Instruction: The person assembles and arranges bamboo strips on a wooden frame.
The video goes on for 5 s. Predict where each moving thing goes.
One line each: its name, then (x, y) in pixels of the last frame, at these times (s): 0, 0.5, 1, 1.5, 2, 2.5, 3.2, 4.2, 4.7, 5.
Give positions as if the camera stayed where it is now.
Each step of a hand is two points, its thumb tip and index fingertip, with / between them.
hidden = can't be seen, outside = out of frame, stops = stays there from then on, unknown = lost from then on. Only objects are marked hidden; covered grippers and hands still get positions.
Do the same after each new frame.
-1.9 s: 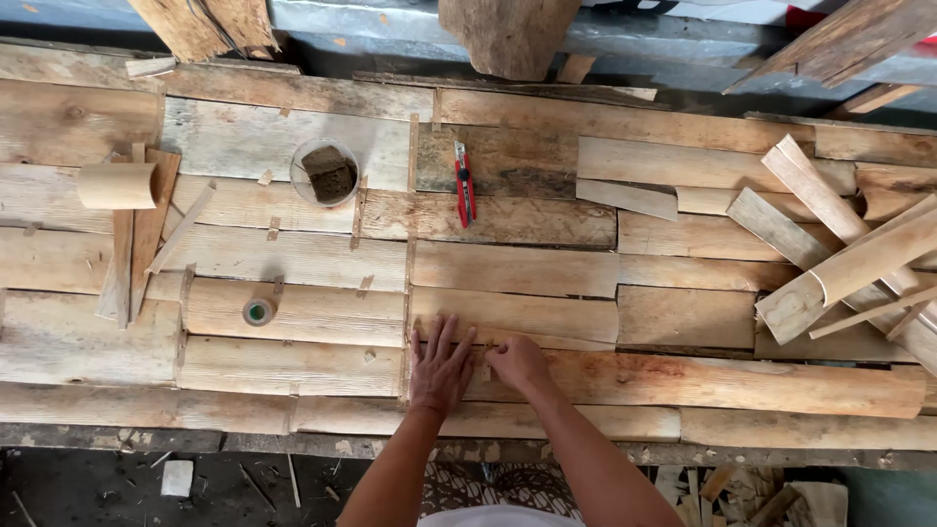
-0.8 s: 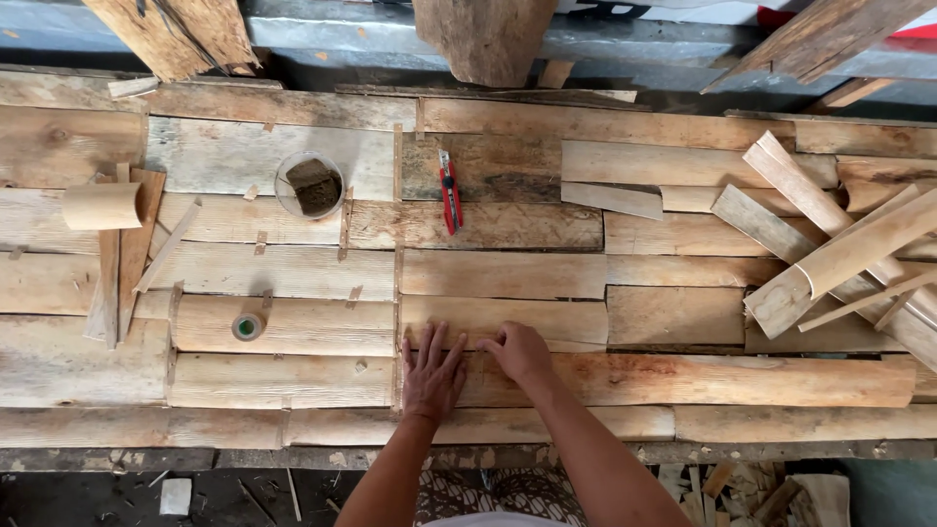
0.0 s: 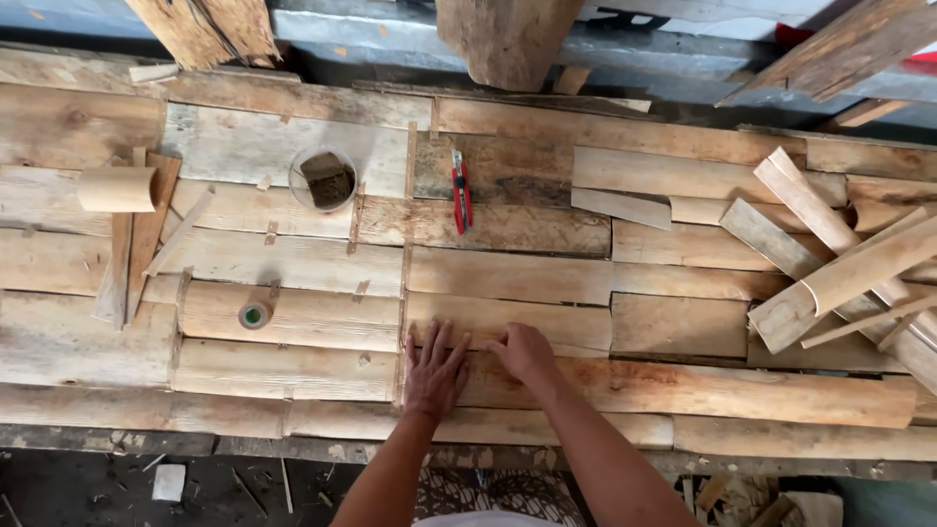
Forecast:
short strip of brown paper tape: (486, 359) (485, 362) (484, 363) (480, 366) (479, 367) (478, 370) (478, 366) (469, 379) (466, 387) (459, 387)
left hand: (468, 367)/(468, 332) (467, 371)/(468, 334) (471, 368)/(470, 335) (487, 379)/(466, 376) (484, 375)/(476, 375) (489, 369)/(474, 372) (485, 368)/(473, 363) (468, 388)/(456, 383) stops

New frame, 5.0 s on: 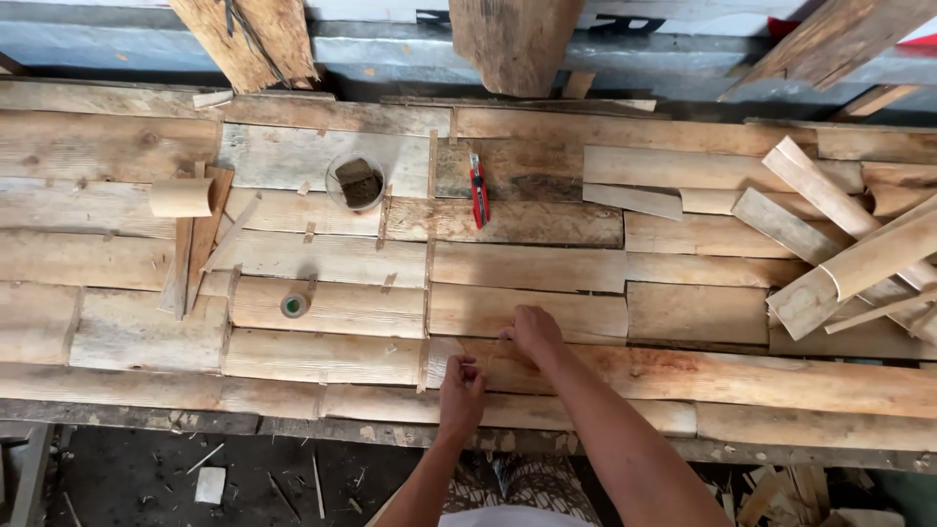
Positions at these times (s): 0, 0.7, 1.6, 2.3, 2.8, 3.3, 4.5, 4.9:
short strip of brown paper tape: (477, 367) (493, 383) (553, 383) (532, 390) (530, 390) (538, 394) (527, 396) (526, 399)
left hand: (483, 372)/(472, 361) (491, 389)/(481, 373) (497, 418)/(514, 385) (496, 411)/(513, 385) (497, 416)/(515, 384) stops
right hand: (501, 333)/(519, 324) (502, 383)/(503, 385) (558, 381)/(559, 386) (531, 392)/(535, 395) (528, 386)/(536, 396) (536, 389)/(546, 390) (524, 397)/(552, 383) (527, 401)/(551, 371)

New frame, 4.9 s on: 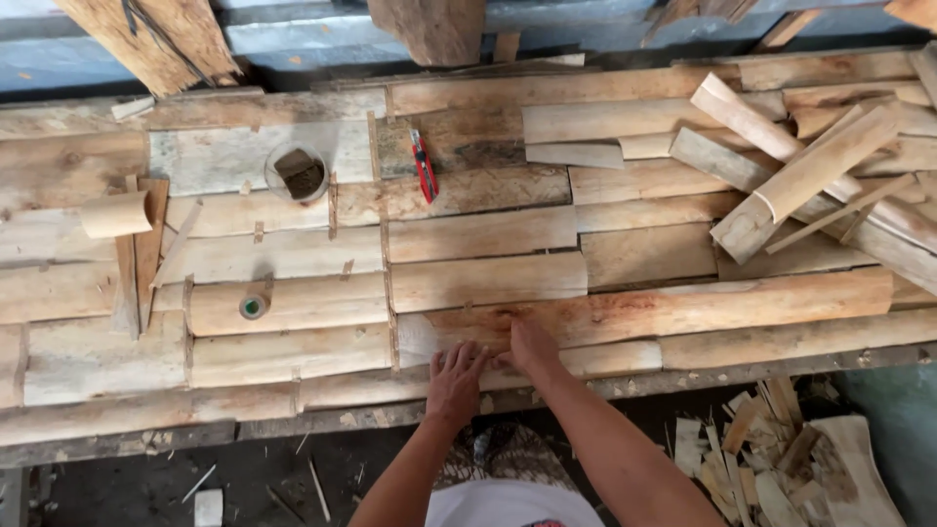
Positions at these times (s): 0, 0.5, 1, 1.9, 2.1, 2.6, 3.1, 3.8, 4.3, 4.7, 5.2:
clear plastic bowl with sponge: (296, 174) (296, 174) (296, 174) (296, 174) (296, 174) (296, 174) (296, 174) (294, 174) (320, 238) (327, 240) (329, 240)
left hand: (473, 383)/(485, 347) (471, 382)/(484, 345) (471, 384)/(485, 348) (470, 383)/(484, 347) (470, 383)/(484, 347) (470, 370)/(475, 350) (405, 311)/(404, 302) (348, 309)/(336, 288) (355, 309)/(346, 291) (379, 323)/(377, 307) (439, 347)/(438, 333)
right hand: (497, 364)/(516, 332) (499, 366)/(518, 335) (504, 363)/(515, 332) (497, 359)/(519, 334) (494, 358)/(524, 344) (495, 350)/(519, 344) (389, 266)/(387, 259) (305, 207)/(314, 187) (351, 255)/(347, 234) (363, 264)/(340, 250) (455, 285)/(430, 260)

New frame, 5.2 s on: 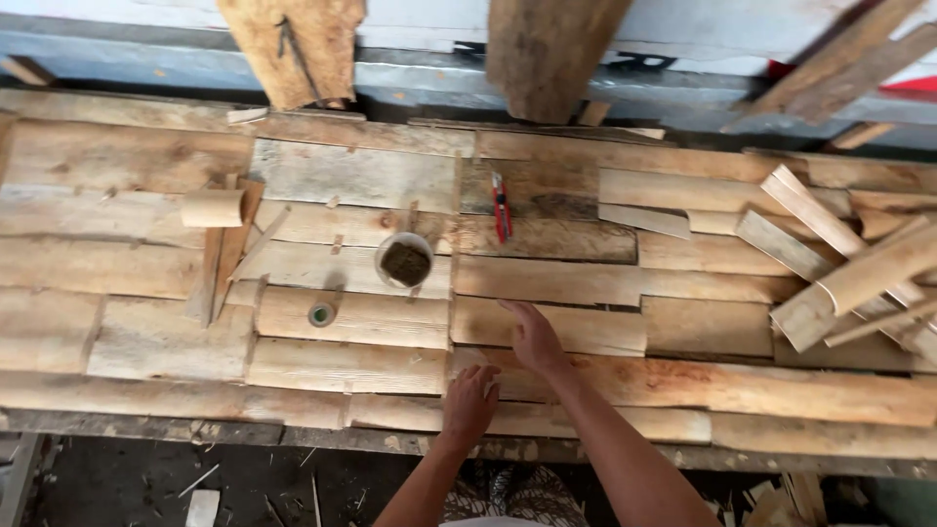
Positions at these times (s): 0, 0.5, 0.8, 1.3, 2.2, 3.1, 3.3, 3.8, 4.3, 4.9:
left hand: (497, 386)/(497, 371) (525, 414)/(536, 391) (527, 412)/(537, 390) (526, 414)/(536, 389) (527, 414)/(537, 390) (527, 412)/(535, 390) (526, 414)/(536, 390) (530, 413)/(537, 392) (546, 422)/(539, 390) (542, 424)/(536, 391)
right hand: (521, 328)/(501, 299) (566, 407)/(554, 375) (549, 428)/(550, 374) (548, 423)/(550, 374) (553, 414)/(550, 366) (551, 423)/(554, 373) (545, 423)/(554, 372) (554, 422)/(556, 373) (557, 427)/(559, 376) (553, 421)/(552, 372)

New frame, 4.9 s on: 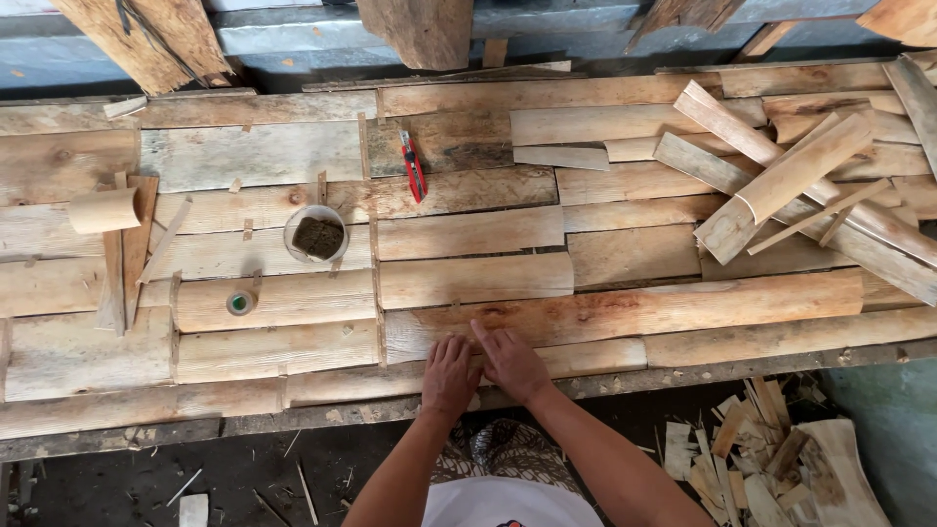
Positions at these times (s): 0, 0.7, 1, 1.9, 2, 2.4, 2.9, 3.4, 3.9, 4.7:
left hand: (478, 371)/(469, 341) (478, 365)/(470, 341) (479, 372)/(468, 343) (473, 371)/(467, 359) (472, 370)/(466, 360) (472, 370)/(466, 359) (472, 371)/(466, 359) (474, 371)/(469, 351) (472, 372)/(466, 360) (473, 374)/(464, 367)
right hand: (486, 366)/(477, 319) (479, 367)/(471, 320) (491, 360)/(481, 323) (483, 366)/(480, 339) (486, 369)/(483, 350) (484, 368)/(483, 345) (483, 367)/(483, 348) (483, 368)/(477, 346) (485, 369)/(480, 350) (504, 389)/(484, 355)

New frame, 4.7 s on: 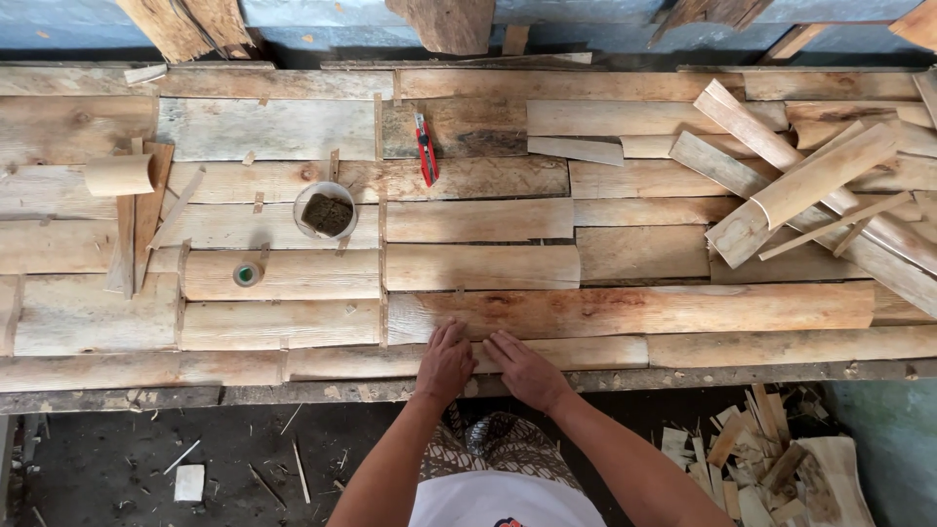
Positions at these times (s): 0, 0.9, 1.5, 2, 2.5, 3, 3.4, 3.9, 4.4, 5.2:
left hand: (475, 361)/(467, 354) (477, 361)/(469, 354) (478, 360)/(470, 354) (477, 362)/(470, 348) (476, 361)/(469, 350) (478, 362)/(470, 350) (476, 357)/(473, 346) (480, 354)/(476, 351) (486, 357)/(481, 349) (318, 299)/(315, 298)
right hand: (505, 378)/(487, 343) (510, 369)/(491, 341) (494, 339)/(504, 325) (487, 348)/(500, 321) (491, 349)/(501, 317) (486, 358)/(500, 317) (491, 354)/(501, 316) (492, 352)/(503, 328) (499, 345)/(504, 336) (412, 295)/(416, 299)

